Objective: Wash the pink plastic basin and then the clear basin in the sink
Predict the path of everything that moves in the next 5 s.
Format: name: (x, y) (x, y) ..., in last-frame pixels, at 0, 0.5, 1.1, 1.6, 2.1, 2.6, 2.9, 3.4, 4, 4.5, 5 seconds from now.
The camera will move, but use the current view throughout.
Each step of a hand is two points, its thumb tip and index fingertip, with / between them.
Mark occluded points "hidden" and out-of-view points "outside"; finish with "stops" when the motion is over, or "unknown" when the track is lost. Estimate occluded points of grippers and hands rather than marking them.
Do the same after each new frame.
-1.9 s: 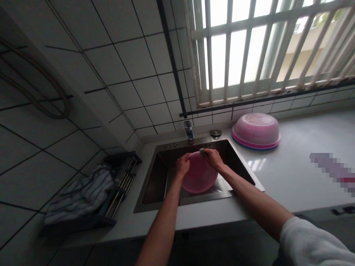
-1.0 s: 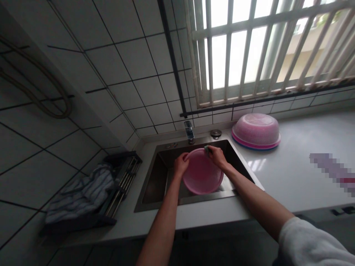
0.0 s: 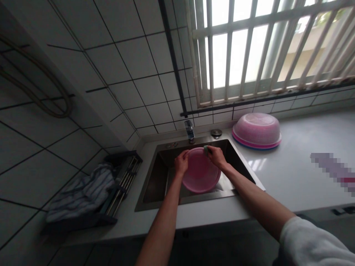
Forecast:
green scouring cloth: (206, 149) (204, 150) (200, 152) (200, 153) (202, 152) (200, 154) (207, 149) (204, 151) stops

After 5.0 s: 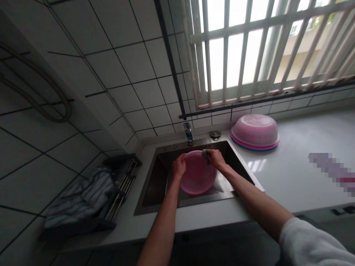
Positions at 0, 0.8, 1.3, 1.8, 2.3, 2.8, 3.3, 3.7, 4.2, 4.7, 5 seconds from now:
green scouring cloth: (205, 154) (199, 156) (200, 155) (201, 155) (198, 156) (201, 155) (202, 155) (200, 156) (202, 153) (204, 153) (200, 157)

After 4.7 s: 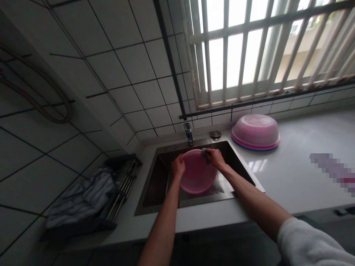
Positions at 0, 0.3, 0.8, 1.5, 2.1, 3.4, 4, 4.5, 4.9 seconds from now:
pink plastic basin: (198, 171) (200, 178) (200, 172) (199, 175) (199, 167) (195, 172) (193, 176) (195, 169) (195, 169)
green scouring cloth: (204, 153) (200, 157) (204, 152) (200, 154) (205, 152) (207, 152) (190, 162) (195, 159) (193, 159)
left hand: (183, 161)/(186, 155) (188, 163)/(193, 158) (185, 161)/(190, 154) (186, 162)/(190, 157) (180, 154)/(182, 161) (193, 166)/(193, 164) (185, 152)/(189, 159) stops
right hand: (207, 155)/(203, 154) (203, 158)/(200, 159) (207, 154)/(203, 154) (204, 156)/(200, 156) (206, 155)/(204, 153) (210, 142)/(205, 148) (188, 174)/(182, 171) (191, 170)/(184, 166) (194, 163)/(188, 159)

